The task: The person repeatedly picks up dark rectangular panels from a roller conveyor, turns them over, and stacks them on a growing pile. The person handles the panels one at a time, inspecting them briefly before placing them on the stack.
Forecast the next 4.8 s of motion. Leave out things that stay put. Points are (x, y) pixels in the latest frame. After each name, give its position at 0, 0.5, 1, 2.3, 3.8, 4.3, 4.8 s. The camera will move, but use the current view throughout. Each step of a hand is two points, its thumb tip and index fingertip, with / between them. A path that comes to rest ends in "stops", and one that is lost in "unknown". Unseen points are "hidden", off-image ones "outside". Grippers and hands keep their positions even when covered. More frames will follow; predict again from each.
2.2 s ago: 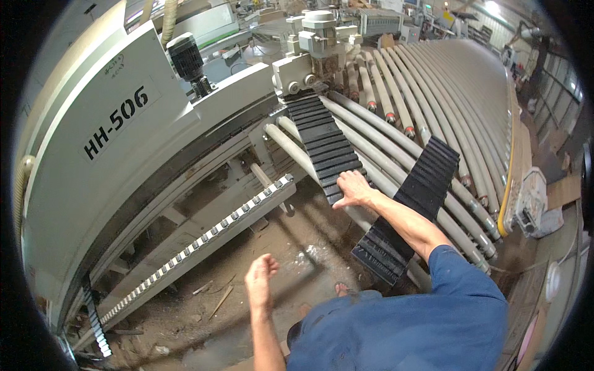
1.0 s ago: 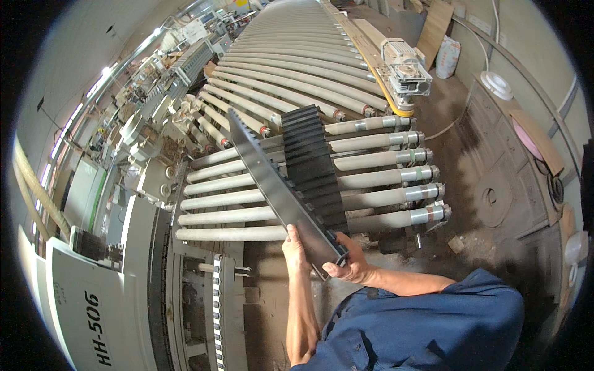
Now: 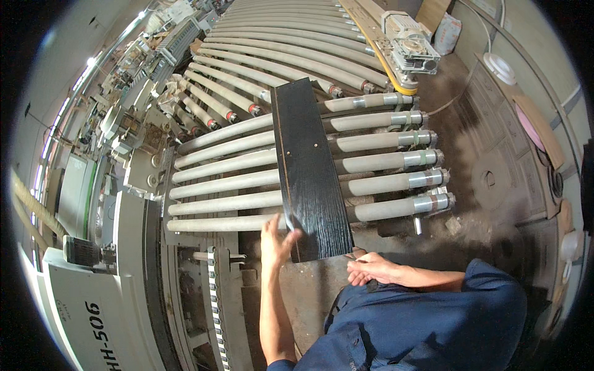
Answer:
black grooved panel: (310, 169) (310, 164) (309, 164) (314, 155) stops
black grooved panel: outside outside outside outside outside (165, 300) (218, 252)
left hand: (301, 233)/(278, 216) (307, 259)/(294, 235) (316, 255)/(288, 237) (342, 338)/(346, 336) (338, 316)/(346, 313) (306, 301)/(309, 299) (274, 299)/(267, 292)
right hand: (351, 264)/(350, 271) (352, 250)/(357, 236) (352, 248)/(362, 240) (260, 294)/(239, 289) (260, 182)/(228, 179) (254, 248)/(235, 222) (274, 292)/(257, 278)

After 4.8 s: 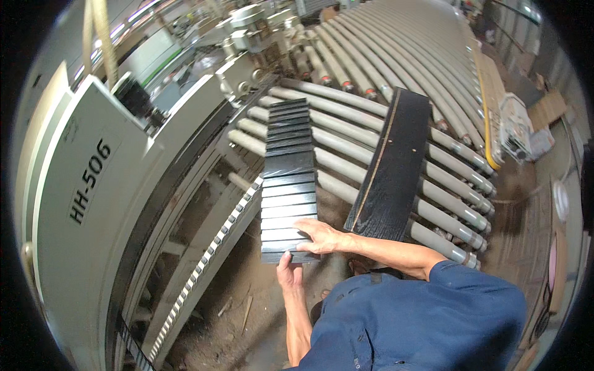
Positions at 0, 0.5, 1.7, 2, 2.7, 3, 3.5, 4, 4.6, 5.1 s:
black grooved panel: (290, 176) (367, 167) (400, 165) (400, 163) (398, 157) (393, 163) (398, 160) stops
black grooved panel: (204, 249) (204, 249) (204, 249) (204, 249) (204, 249) (204, 249) (204, 249) (212, 221) (242, 175) (269, 144)
left hand: (289, 254)/(285, 244) (321, 264)/(317, 242) (356, 269)/(359, 279) (353, 274)/(356, 285) (367, 242)/(369, 251) (371, 239)/(372, 249) (318, 283)/(322, 287) (333, 326)/(332, 329) (329, 325)/(330, 329) (320, 320)/(323, 323)
right hand: (300, 248)/(293, 225) (367, 186)/(390, 172) (402, 198)/(416, 189) (402, 202)/(415, 193) (411, 173)/(420, 170) (412, 170)/(420, 167) (355, 166)/(361, 147) (282, 240)/(268, 217) (311, 194)/(299, 174) (331, 165)/(320, 143)

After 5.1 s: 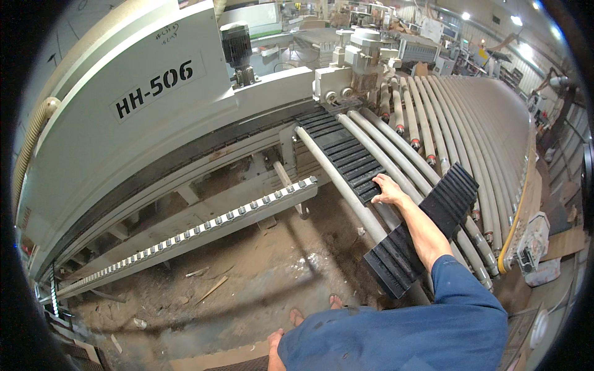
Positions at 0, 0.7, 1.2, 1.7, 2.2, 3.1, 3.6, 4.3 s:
black grooved panel: (343, 156) (340, 178) (362, 224) (463, 237) (472, 232) (450, 214) (407, 246) (400, 249)
left hand: (283, 329)/(283, 334) (290, 293)/(294, 296) (351, 240)/(364, 246) (394, 233)/(390, 233) (415, 235)/(407, 230) (375, 270)/(373, 262) (314, 300)/(315, 288) (258, 288)/(263, 283)
right hand: (374, 202)/(374, 180) (317, 241)/(333, 223) (310, 290)/(334, 273) (367, 302)/(382, 283) (386, 285)/(370, 282) (428, 254)/(412, 249) (454, 251)/(456, 246) (444, 228)/(441, 236)

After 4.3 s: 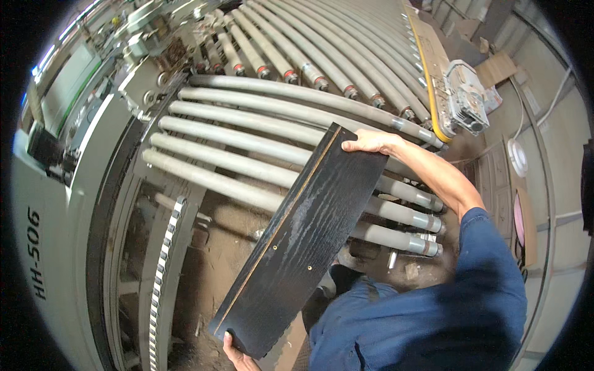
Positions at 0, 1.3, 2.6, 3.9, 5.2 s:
black grooved panel: hidden (374, 196) (360, 204) outside hidden
black grooved panel: hidden (372, 188) (357, 193) outside hidden
black grooved panel: hidden (363, 180) (354, 182) (358, 366) hidden
black grooved panel: (295, 239) (369, 169) (351, 171) (380, 367) outside
left hand: (227, 333)/(229, 321) (249, 241)/(212, 208) (259, 245)/(232, 206) outside outside
right hand: (346, 147)/(351, 152) (471, 158)/(459, 150) (482, 155)/(463, 149) (234, 301)/(241, 296) outside

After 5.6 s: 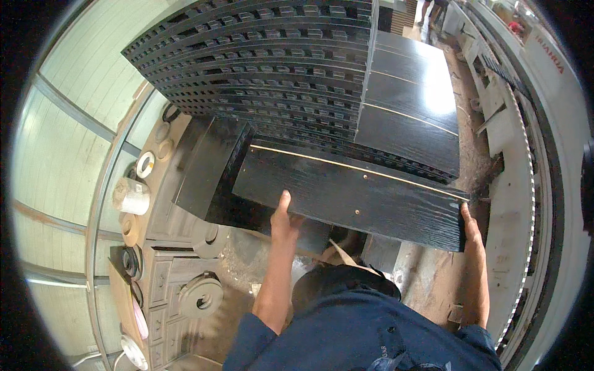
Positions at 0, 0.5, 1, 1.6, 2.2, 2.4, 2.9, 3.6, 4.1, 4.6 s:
black grooved panel: (353, 197) (340, 178) (351, 181) (352, 183) (347, 180) (345, 178) (348, 179) (354, 179) (340, 176) (353, 187)
left hand: (284, 196)/(292, 196) (278, 168)/(280, 170) (266, 167)/(271, 169) (264, 163)/(270, 168) (242, 174)/(261, 172) (239, 183)/(257, 172) (248, 180)/(265, 164) (245, 176)/(255, 171) (257, 184)/(275, 178) (341, 247)/(344, 251)
right hand: (464, 203)/(453, 209) (451, 198)/(444, 202) (443, 198)/(436, 207) (463, 224)/(445, 208) (468, 226)/(454, 214) (462, 224)/(448, 215) (464, 225)/(445, 213) (460, 191)/(443, 186) (448, 246)/(435, 246) (441, 330)/(436, 328)

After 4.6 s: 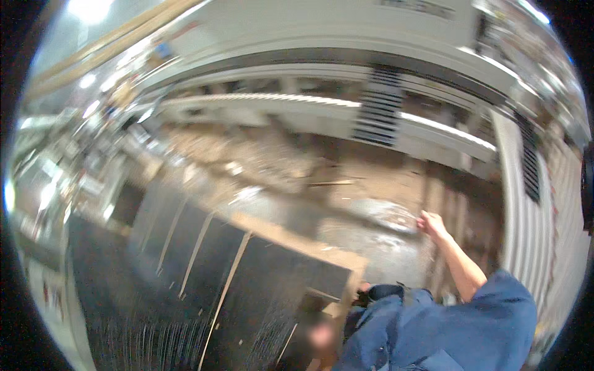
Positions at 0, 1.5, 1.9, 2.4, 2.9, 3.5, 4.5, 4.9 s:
black grooved panel: (529, 158) (542, 197) (541, 245) (540, 251) stops
black grooved panel: (379, 107) (379, 107) (379, 107) (379, 107) (517, 160) (513, 167) (497, 203) (516, 230)
left hand: (316, 323)/(322, 318) (375, 235)/(374, 242) (383, 209)/(382, 216) (389, 219)/(384, 226) (382, 217)/(381, 225) (389, 234)/(388, 240) (482, 221)/(502, 211) (481, 225)/(500, 225)
right hand: (420, 213)/(417, 218) (509, 255)/(518, 255) (491, 261)/(497, 271) (496, 258)/(499, 263) (515, 208)/(523, 204) (506, 200)/(512, 197) (524, 197)/(519, 197) (532, 240)/(533, 237)

